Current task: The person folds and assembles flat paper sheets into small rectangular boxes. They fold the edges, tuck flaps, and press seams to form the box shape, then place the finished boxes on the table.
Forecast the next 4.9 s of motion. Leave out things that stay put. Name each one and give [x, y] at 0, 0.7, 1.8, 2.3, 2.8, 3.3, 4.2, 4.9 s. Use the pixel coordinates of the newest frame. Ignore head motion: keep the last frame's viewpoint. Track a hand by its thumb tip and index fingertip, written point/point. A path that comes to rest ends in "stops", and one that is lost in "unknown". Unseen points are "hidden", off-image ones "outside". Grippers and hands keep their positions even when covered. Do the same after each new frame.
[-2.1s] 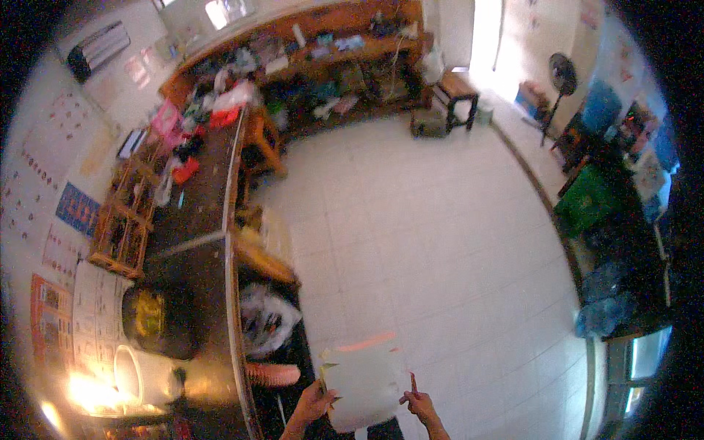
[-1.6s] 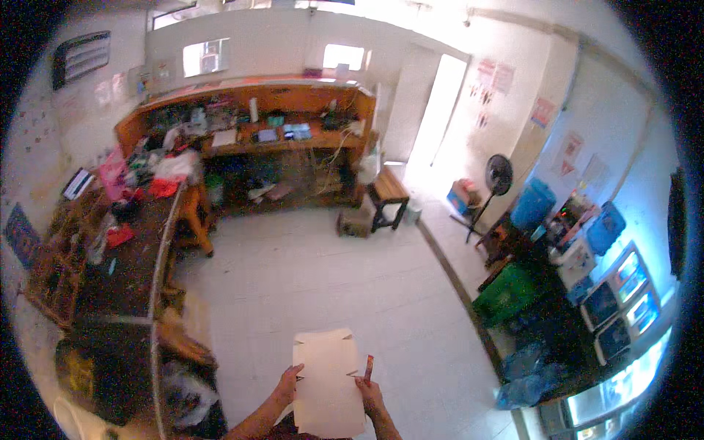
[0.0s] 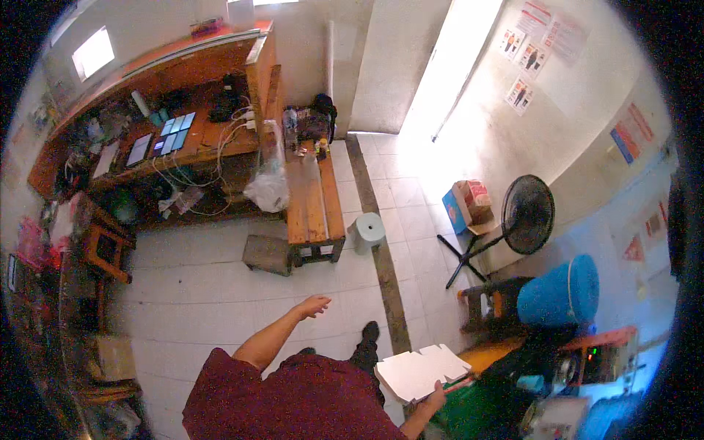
stack of white die-cut paper sheets: [421, 372] [370, 222] [301, 212] stops
red snack wrapper: [456, 386] [393, 201] [389, 217] [365, 230] [367, 216] [369, 200] [292, 236] hidden
black smartphone: hidden hidden [290, 194] [290, 179] stops
small pale green plastic stool: [367, 232] [367, 232] [367, 232] [360, 237] [319, 293] stops
left hand: [328, 304]/[326, 306] [353, 377]/[350, 382] [291, 201]/[285, 209] [287, 192]/[277, 192] [287, 212]/[283, 206] [277, 221]/[276, 216] [291, 242]/[290, 240] [288, 239]/[297, 240]
right hand: [436, 384]/[436, 381] [381, 219]/[382, 222] [389, 227]/[393, 229] [366, 243]/[370, 235] [363, 268]/[367, 270] [371, 198]/[370, 198] [307, 241]/[306, 236] [318, 238]/[313, 228]

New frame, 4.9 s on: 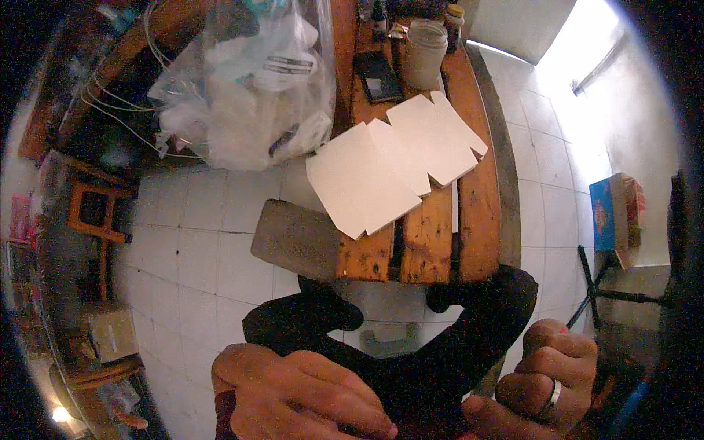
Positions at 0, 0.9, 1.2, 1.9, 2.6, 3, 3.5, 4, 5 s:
red snack wrapper: hidden [422, 271] [407, 240] [436, 245] [412, 255] [388, 104] [391, 61] stops
thin brown chocolate stick: hidden hidden hidden hidden [480, 230] [548, 219] [524, 224] hidden hidden
left hand: outside [412, 280]/[415, 262] [394, 238]/[393, 234] [421, 256]/[419, 253] [418, 252]/[417, 241] [387, 78]/[384, 81] [435, 96]/[430, 85] [466, 378]/[488, 371] outside
right hand: [474, 418]/[479, 400] [428, 288]/[431, 270] [422, 270]/[421, 261] [448, 252]/[454, 242] [485, 221]/[483, 217] [536, 212]/[527, 205] [505, 222]/[489, 223] [466, 372]/[458, 354] [473, 423]/[487, 408]

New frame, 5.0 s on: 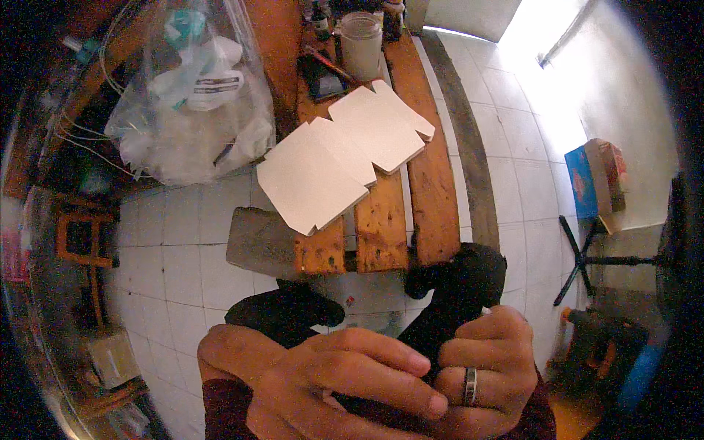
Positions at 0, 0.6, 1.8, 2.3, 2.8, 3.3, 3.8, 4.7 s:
stack of white die-cut paper sheets: [344, 154] [344, 154] [350, 172] [364, 156] stops
left hand: outside [423, 302]/[438, 280] [316, 239]/[289, 221] [339, 195]/[326, 165] [363, 252]/[373, 190] stops
right hand: [414, 419]/[424, 402] [398, 287]/[402, 275] [507, 295]/[486, 272] [407, 163]/[420, 142] [415, 198]/[425, 179] [396, 245]/[390, 231] [394, 246]/[389, 231] [399, 241]/[394, 235]

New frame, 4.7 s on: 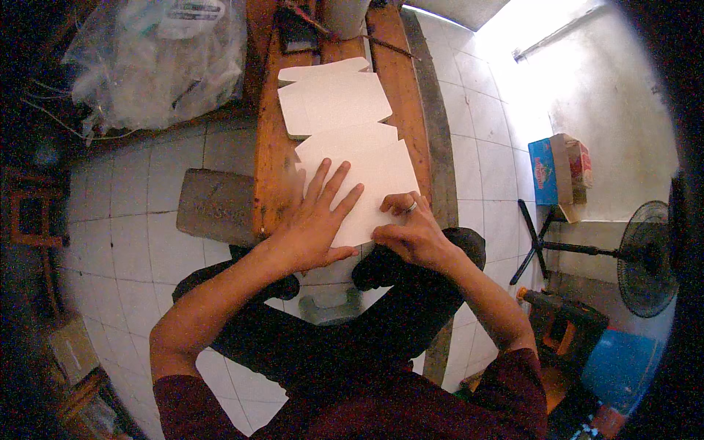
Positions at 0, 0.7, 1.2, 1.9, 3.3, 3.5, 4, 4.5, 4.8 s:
stack of white die-cut paper sheets: [345, 151] [345, 151] [345, 151] [345, 151] [346, 148] [347, 145] [347, 145] [363, 129] [318, 175]
right hand: [384, 242]/[380, 238] [384, 241]/[381, 233] [385, 241]/[383, 235] [386, 242]/[380, 229] [370, 242]/[363, 245] [365, 243]/[358, 247] [357, 244]/[349, 247] [352, 247]/[344, 248] [451, 236]/[441, 231]

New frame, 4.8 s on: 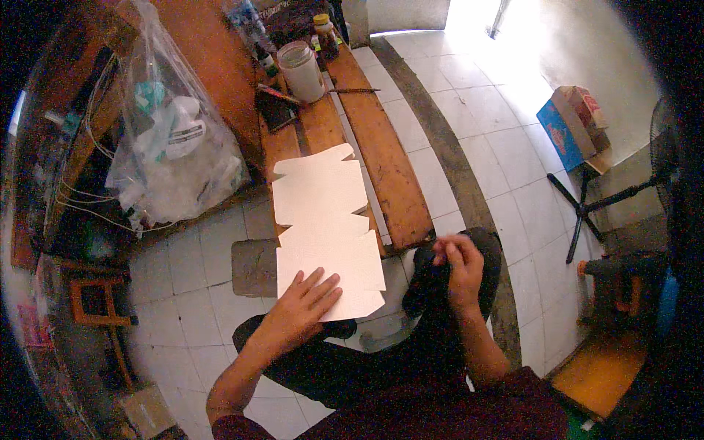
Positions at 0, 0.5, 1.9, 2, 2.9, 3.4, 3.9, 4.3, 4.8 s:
stack of white die-cut paper sheets: [326, 231] [321, 233] [325, 234] [326, 233] [362, 222] [345, 214] stops
left hand: [316, 322]/[338, 289] [300, 316]/[314, 288] [289, 257]/[273, 242] [291, 256]/[274, 241] [340, 192]/[351, 162] [379, 252]/[371, 209] [380, 254]/[372, 210] [385, 259]/[376, 214] unknown
right hand: [445, 245]/[437, 244] [416, 124]/[412, 116] [426, 130]/[437, 135] [427, 129]/[436, 129] [421, 298]/[429, 267] [420, 262]/[410, 248] [426, 264]/[419, 256] [411, 277]/[418, 259] [405, 268]/[409, 259]

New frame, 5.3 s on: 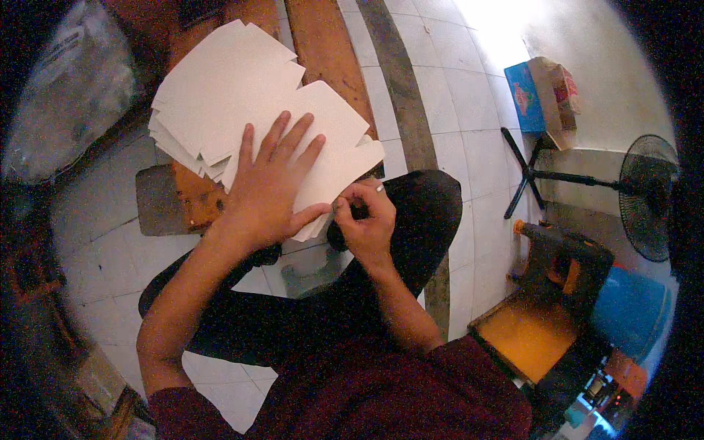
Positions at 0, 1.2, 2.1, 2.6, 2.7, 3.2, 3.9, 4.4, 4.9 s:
right hand: [343, 197]/[347, 193] [343, 202]/[344, 200] [336, 209]/[347, 188] [331, 208]/[339, 201] [330, 208]/[340, 202] [340, 203]/[345, 210] [329, 205]/[332, 206] [315, 198]/[316, 194] [301, 202]/[301, 192]

